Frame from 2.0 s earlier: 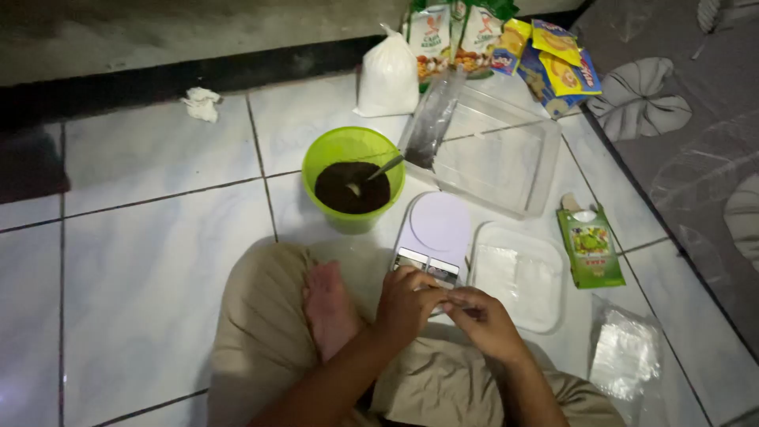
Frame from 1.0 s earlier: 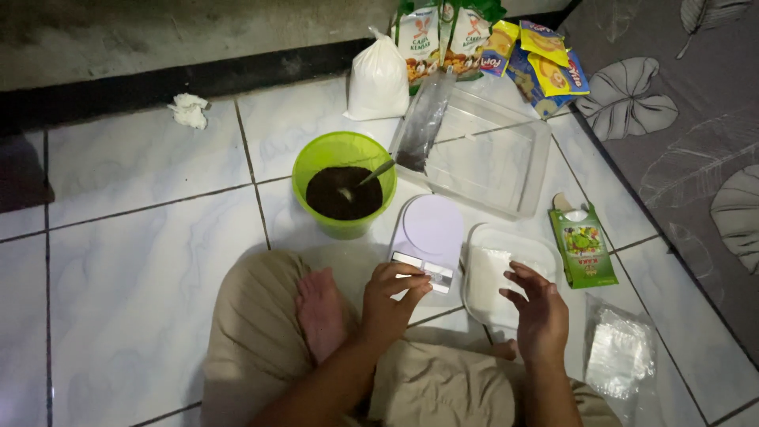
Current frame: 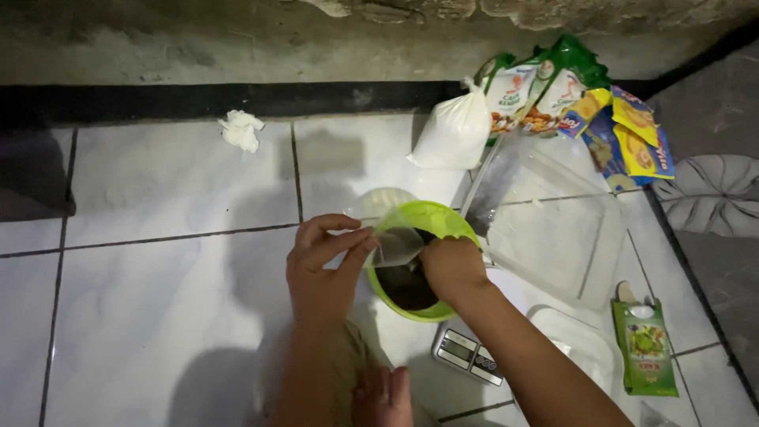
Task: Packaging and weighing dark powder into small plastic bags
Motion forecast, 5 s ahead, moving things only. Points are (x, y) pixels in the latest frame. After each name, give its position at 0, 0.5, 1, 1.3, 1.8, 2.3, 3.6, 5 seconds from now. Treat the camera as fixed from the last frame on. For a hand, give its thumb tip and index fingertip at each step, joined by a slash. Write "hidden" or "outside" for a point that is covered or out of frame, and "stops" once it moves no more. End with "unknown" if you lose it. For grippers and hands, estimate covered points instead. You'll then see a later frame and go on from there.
small clear plastic bag: (394, 241) (388, 244) (394, 250) (405, 257) (416, 259) (416, 257) (421, 251) (408, 253)
metal spoon: (416, 263) (427, 266) (439, 269) (447, 271) (483, 266) (468, 261) (518, 241) (510, 231)
left hand: (375, 238)/(370, 229) (367, 235)/(365, 228) (372, 241)/(373, 233) (376, 245)/(387, 240) (400, 242)/(410, 240) (407, 251)/(403, 254) (406, 242)/(410, 235) (392, 245)/(388, 241)
right hand: (438, 261)/(439, 270) (399, 262)/(401, 264) (423, 273)/(440, 283) (457, 278)/(471, 286) (508, 280)/(497, 276) (487, 275)/(497, 287) (546, 263)/(557, 275) (478, 252)/(468, 248)

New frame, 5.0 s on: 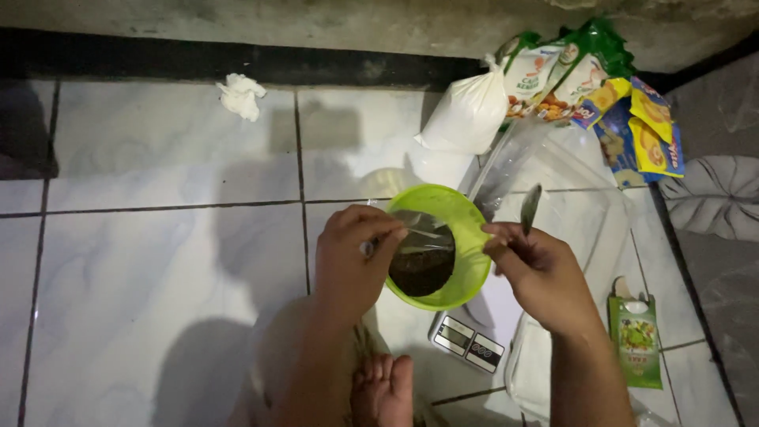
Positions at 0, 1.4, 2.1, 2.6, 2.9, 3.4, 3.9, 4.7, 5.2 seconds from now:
small clear plastic bag: (421, 237) (411, 253) (415, 252) (420, 252) (419, 252) (421, 251) (427, 247) (411, 242) (427, 232)
metal spoon: (528, 221) hidden (461, 249) (489, 268) (482, 259) (475, 261) (454, 250) (439, 242) hidden
left hand: (405, 229)/(400, 224) (394, 256)/(395, 251) (392, 255)/(395, 248) (404, 254)/(406, 242) (405, 255)/(408, 244) (408, 253)/(411, 242) (415, 246)/(417, 246) (397, 242)/(399, 240) (433, 250)/(433, 236)
right hand: (493, 241)/(482, 235) (419, 263)/(412, 250) (487, 263)/(474, 252) (523, 278)/(502, 271) (516, 271)/(495, 262) (502, 270)/(482, 263) (476, 260)/(470, 260) (468, 246)/(450, 245) (443, 270)/(452, 219)

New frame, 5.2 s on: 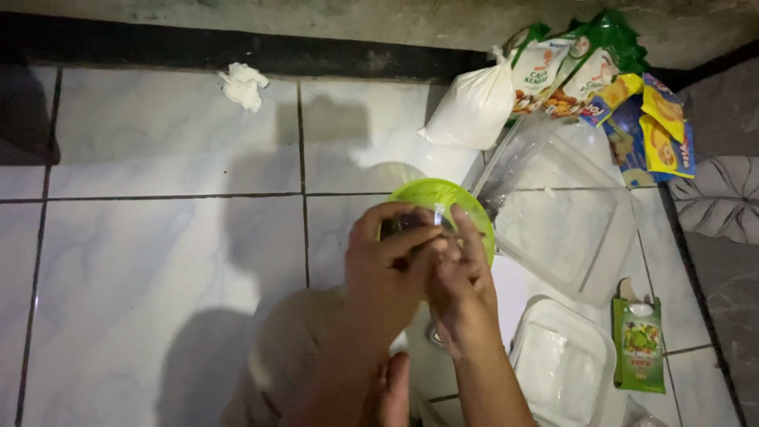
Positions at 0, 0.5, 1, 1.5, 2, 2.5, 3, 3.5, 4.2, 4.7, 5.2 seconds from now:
small clear plastic bag: (429, 225) (450, 243) (447, 252) (466, 258) (539, 276) (498, 287) (503, 286) (504, 281) (526, 290) (508, 294) (505, 292)
left hand: (436, 244)/(436, 229) (416, 234)/(411, 201) (408, 223)/(421, 201) (441, 250)/(446, 243) (376, 203)/(375, 195) (344, 188)/(345, 188) (339, 211)/(339, 209) (351, 212)/(351, 209) (361, 210)/(357, 211) stops
right hand: (445, 264)/(455, 213) (486, 235)/(456, 228) (460, 240)/(435, 255) (493, 242)/(458, 232) (594, 268)/(573, 258) (531, 284)/(525, 278) (575, 338)/(580, 327) (520, 290)/(526, 281) (550, 297)/(552, 291) (541, 302)/(547, 290) (532, 307)/(544, 294)

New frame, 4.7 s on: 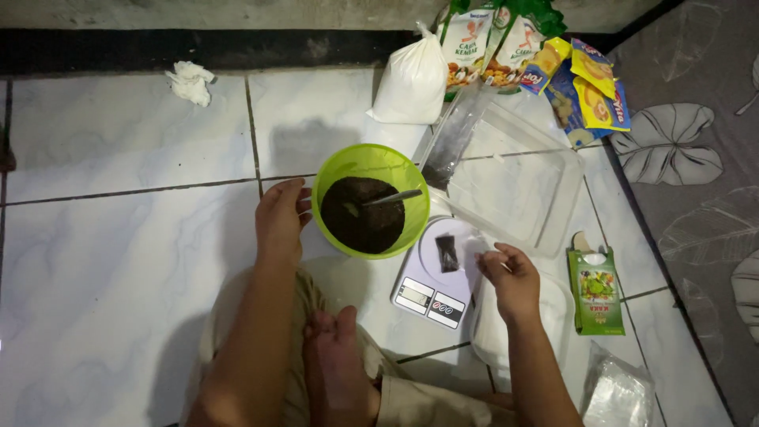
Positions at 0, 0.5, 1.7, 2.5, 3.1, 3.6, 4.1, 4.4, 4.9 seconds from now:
small clear plastic bag: (455, 251) (459, 254) (450, 251) (476, 319) (454, 284) (454, 276) (451, 279) (444, 268) (417, 247)
left hand: (302, 180)/(303, 183) (306, 181)/(307, 183) (307, 179)/(309, 185) (471, 344)/(464, 291) (437, 283)/(437, 280) (438, 277)/(439, 276) (440, 278)/(442, 277) (442, 273)/(442, 271) (420, 260)/(424, 257)
right hand: (488, 257)/(494, 246) (487, 267)/(498, 254) (481, 264)/(496, 253) (508, 320)/(512, 314) (508, 261)/(508, 258) (496, 262)/(483, 246) (500, 267)/(493, 254) (510, 261)/(465, 239) (430, 217)/(422, 221)

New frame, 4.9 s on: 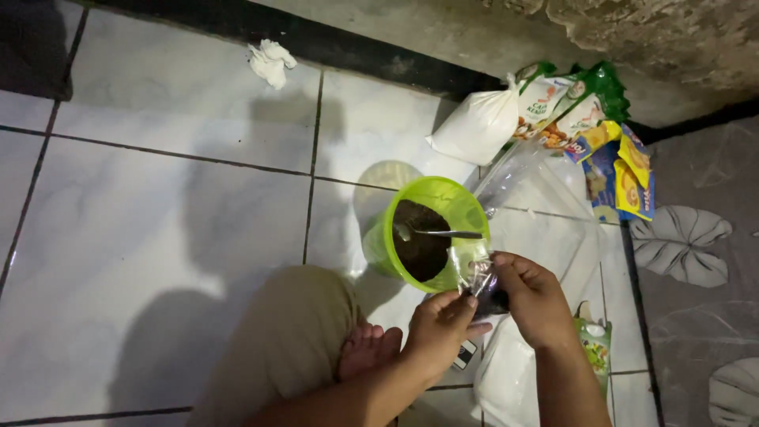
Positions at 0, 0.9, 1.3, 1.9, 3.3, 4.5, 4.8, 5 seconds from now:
small clear plastic bag: (483, 287) (476, 283) (480, 283) (485, 287) (496, 304) (489, 304) stops
left hand: (472, 298)/(470, 294) (474, 297)/(480, 298) (480, 304)/(482, 298) (471, 288)/(479, 267) (434, 390)/(435, 375) (424, 389)/(430, 374) stops
right hand: (499, 261)/(487, 262) (493, 259)/(481, 257) (510, 271)/(495, 266) (525, 282)/(515, 275) (521, 309)/(513, 301) (517, 318)/(521, 313) stops

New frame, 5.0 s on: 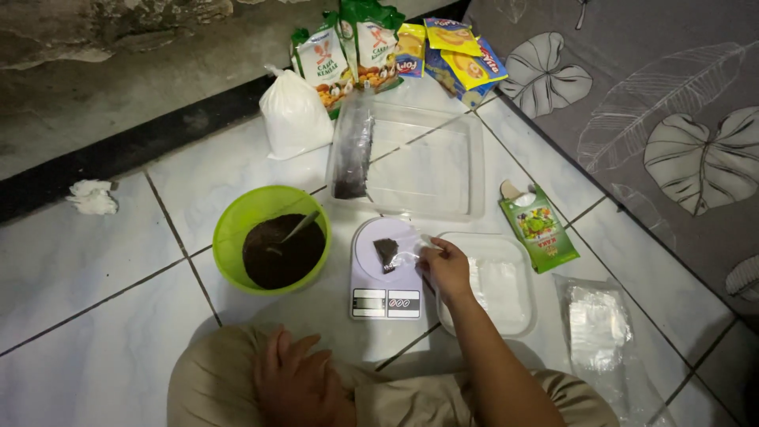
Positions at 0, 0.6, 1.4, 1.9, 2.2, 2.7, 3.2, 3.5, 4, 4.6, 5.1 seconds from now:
left hand: (329, 370)/(328, 355) (329, 372)/(329, 357) (319, 350)/(322, 349) (323, 367)/(326, 356) (320, 362)/(325, 355) (326, 366)/(329, 354) (324, 369)/(328, 357) (326, 368)/(329, 357) (320, 365)/(326, 355) (317, 359)/(323, 357) (325, 364)/(324, 356)

